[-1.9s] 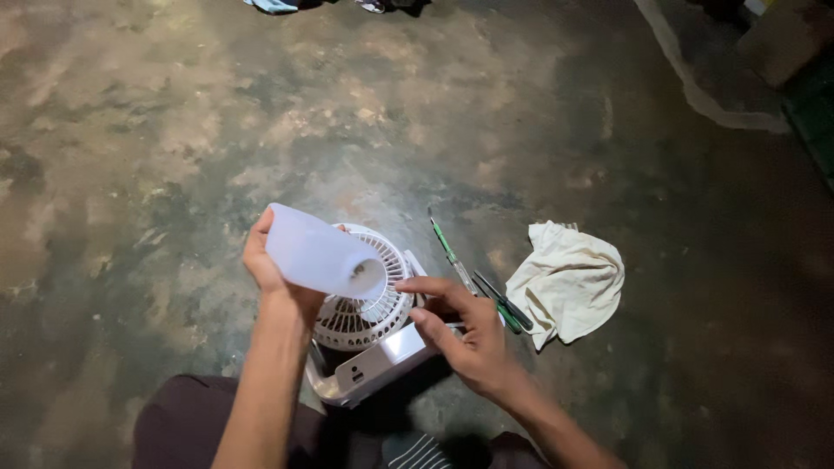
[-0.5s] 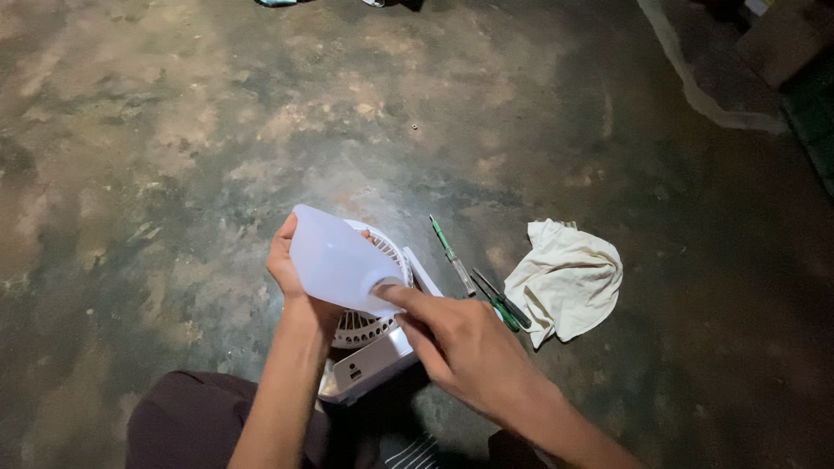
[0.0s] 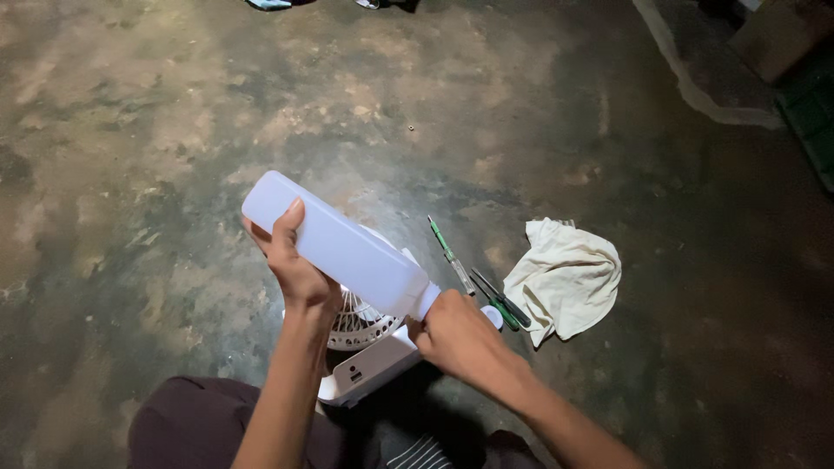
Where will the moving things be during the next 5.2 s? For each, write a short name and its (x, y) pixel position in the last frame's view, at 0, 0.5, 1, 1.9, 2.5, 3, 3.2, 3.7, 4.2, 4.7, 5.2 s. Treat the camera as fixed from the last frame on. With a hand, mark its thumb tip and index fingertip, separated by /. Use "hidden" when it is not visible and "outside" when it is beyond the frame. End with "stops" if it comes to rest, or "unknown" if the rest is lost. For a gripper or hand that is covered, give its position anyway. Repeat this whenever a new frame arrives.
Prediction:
translucent white plastic bottle: (339, 248) (333, 249) (341, 268) (333, 253) (377, 242) (381, 257) (379, 254) (382, 261) (343, 261) (310, 258) (309, 252)
small red and black screwdriver: hidden hidden hidden hidden hidden hidden hidden hidden (450, 299) (477, 283) (476, 272)
left hand: (294, 211)/(270, 199) (289, 215)/(264, 207) (290, 221)/(310, 216) (291, 225)/(266, 207) (343, 210)/(312, 196) (348, 229)/(324, 217) (343, 229)/(317, 220) (354, 231)/(327, 209) (294, 235)/(309, 222) (254, 251)/(277, 237) (254, 242)/(276, 228)
right hand: (415, 324)/(423, 322) (412, 328)/(407, 316) (406, 340)/(398, 321) (420, 307)/(418, 331) (451, 293)/(462, 314) (450, 305)/(453, 321) (453, 296)/(456, 309) (450, 319)/(452, 331) (476, 308)/(473, 316) (505, 298)/(498, 297) (512, 281)/(512, 275)

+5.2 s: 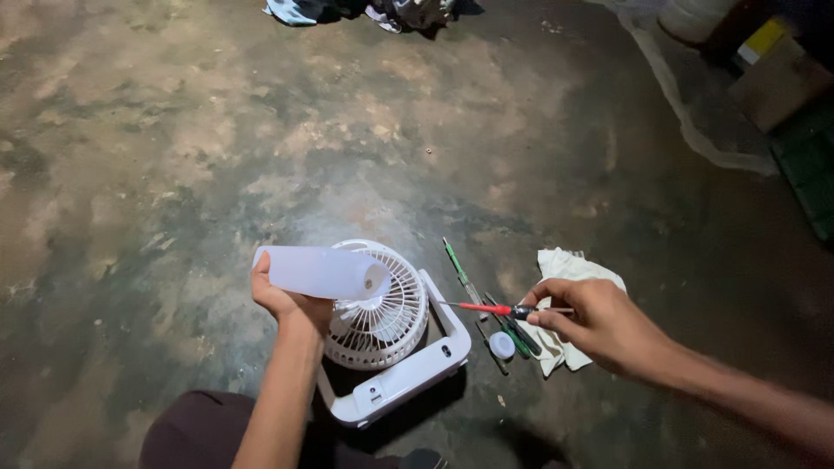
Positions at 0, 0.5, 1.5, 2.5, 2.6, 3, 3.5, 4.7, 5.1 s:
translucent white plastic bottle: (319, 272) (278, 241) (256, 204) (258, 194) (263, 197) (280, 205) (282, 203) (258, 203) (236, 199)
small red and black screwdriver: (498, 310) (463, 227) (448, 214) stops
bunch of small metal nuts and screws: hidden hidden hidden (384, 167) (360, 163) hidden hidden hidden hidden
left hand: (265, 259)/(289, 247) (223, 228)/(250, 213) (215, 192)/(238, 180) (236, 174)/(258, 166) (238, 175)/(260, 168) (247, 191)/(267, 184) (248, 211)/(268, 188) (225, 214)/(247, 199) (207, 207)/(226, 192)
right hand: (528, 318)/(527, 310) (477, 232)/(481, 238) (414, 136)/(416, 136) (383, 152)/(380, 155) (361, 149)/(354, 149) (301, 99)/(293, 130) (262, 135)/(259, 119) (329, 178)/(324, 163) (310, 204)/(305, 202)

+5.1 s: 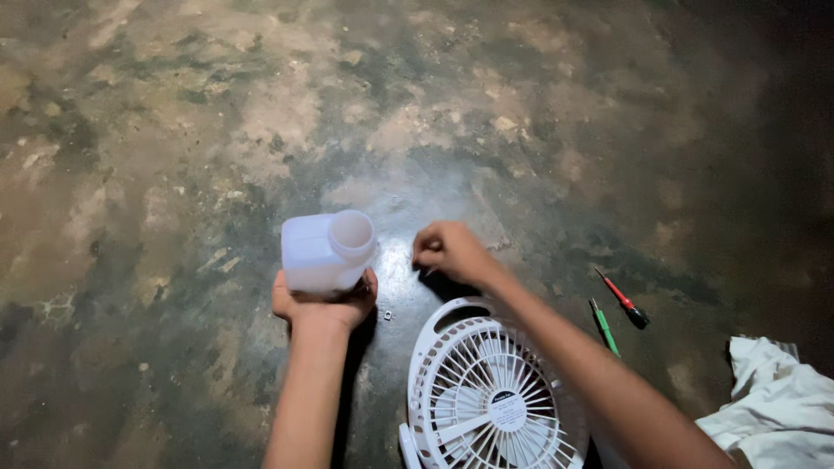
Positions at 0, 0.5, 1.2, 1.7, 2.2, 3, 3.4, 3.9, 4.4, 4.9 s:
translucent white plastic bottle: (327, 253) (305, 259) (425, 304) (558, 432) outside outside outside (776, 406) (804, 419) (804, 419)
left hand: (289, 266)/(315, 240) (272, 268)/(285, 237) (365, 316)/(407, 269) (477, 418)/(532, 368) outside/(630, 444) outside outside (622, 453)/(612, 415) (436, 412)/(427, 388) (412, 404)/(368, 376)
right hand: (422, 260)/(415, 255) (409, 294)/(408, 286) (578, 374)/(561, 355) outside outside outside outside (739, 402)/(781, 368) (773, 427)/outside (609, 426)/(618, 388)

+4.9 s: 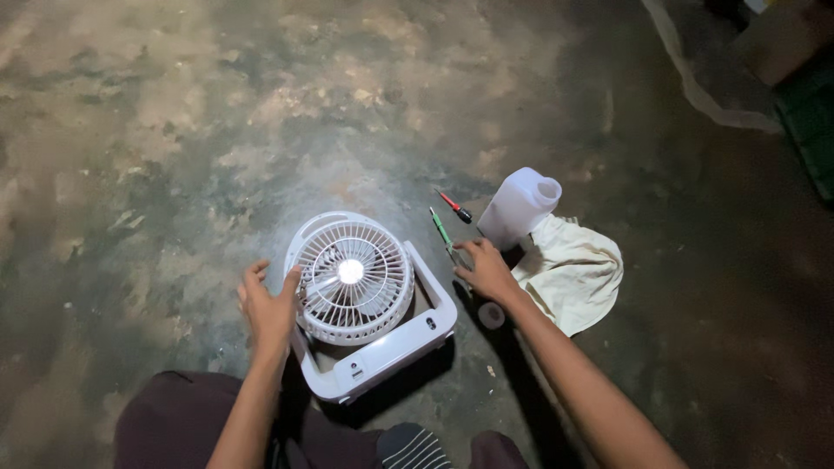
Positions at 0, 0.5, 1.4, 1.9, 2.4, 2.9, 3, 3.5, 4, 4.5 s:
green screwdriver with clear handle: (450, 246) (464, 237) (453, 240) (455, 249) (452, 249) (445, 229) (440, 231) (429, 216) (467, 217) (458, 225)
white portable fan: (361, 302) (363, 295) (363, 292) (372, 289) (375, 291) (373, 297) (370, 298) (370, 301) stops
left hand: (298, 271)/(265, 264) (306, 263)/(284, 270) (320, 264)/(295, 270) (329, 262)/(300, 255) (318, 255)/(317, 259) (305, 250)/(317, 247) (303, 251)/(317, 246) (309, 252)/(322, 246) (316, 250)/(328, 250) (318, 248)/(329, 248)
right hand: (454, 271)/(456, 244) (477, 262)/(480, 244) (463, 270)/(457, 248) (475, 275)/(462, 259) (474, 278)/(462, 261) (490, 245)/(477, 240) (486, 242)/(474, 239) (490, 226)/(492, 220) (524, 220)/(536, 216) (511, 234)/(520, 230)

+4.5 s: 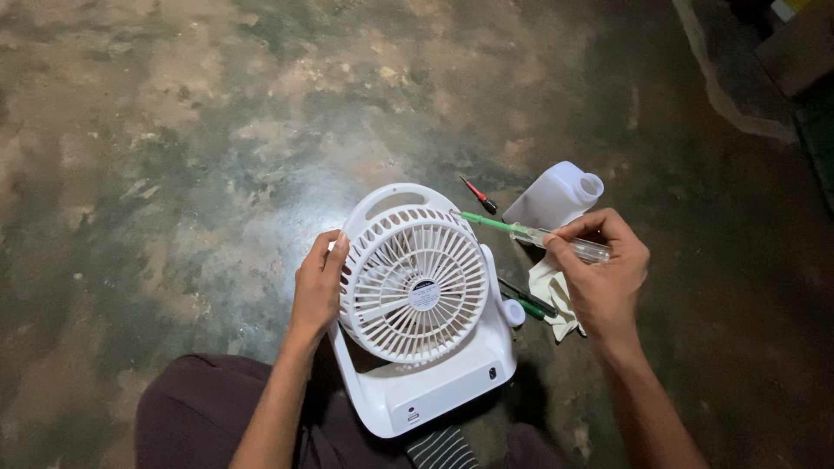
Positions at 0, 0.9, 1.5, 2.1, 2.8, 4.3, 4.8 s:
green screwdriver with clear handle: (524, 232) (519, 234) (494, 231) (502, 223) (507, 222) (538, 251) (528, 261)
white portable fan: (418, 309) (418, 307) (415, 305) (415, 307) (416, 307) (393, 297) (378, 296)
left hand: (343, 238)/(350, 237) (342, 237)/(349, 238) (339, 237)/(346, 240) (340, 238)/(349, 239) (334, 235)/(345, 243) (311, 234)/(320, 243) (298, 234)/(321, 246)
right hand: (553, 239)/(565, 236) (544, 243)/(557, 239) (548, 231)/(564, 205) (523, 240)/(533, 219) (541, 239)/(577, 208) (575, 241)/(585, 215) (552, 262)/(569, 234)

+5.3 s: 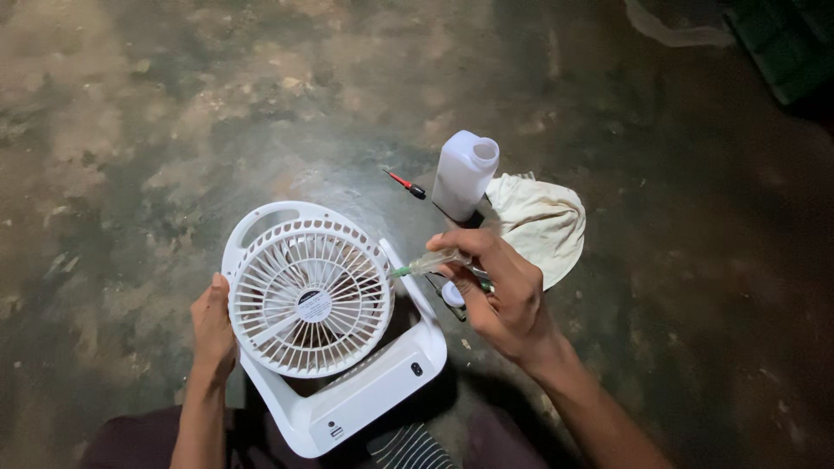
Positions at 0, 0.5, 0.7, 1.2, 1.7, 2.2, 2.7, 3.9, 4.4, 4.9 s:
green screwdriver with clear handle: (422, 264) (424, 269) (419, 271) (411, 277) (428, 255) (443, 224) (418, 237) (388, 270) (384, 272) (393, 272)
white portable fan: (325, 322) (328, 319) (329, 320) (328, 319) (318, 321) (314, 322) (282, 339) stops
left hand: (214, 279)/(249, 285) (221, 275)/(253, 288) (221, 276)/(255, 284) (221, 276)/(254, 282) (224, 273)/(255, 284) (229, 285)/(250, 303) (231, 273)/(231, 264) (344, 226)/(363, 238) (363, 218)/(377, 224) (350, 215)/(381, 240)
right hand: (449, 266)/(443, 242) (449, 275)/(441, 252) (452, 281)/(432, 254) (416, 292)/(422, 264) (449, 252)/(455, 234) (505, 224)/(500, 225) (479, 246)/(473, 248) (436, 281)/(402, 296) (425, 297)/(393, 320) (430, 282)/(422, 324)

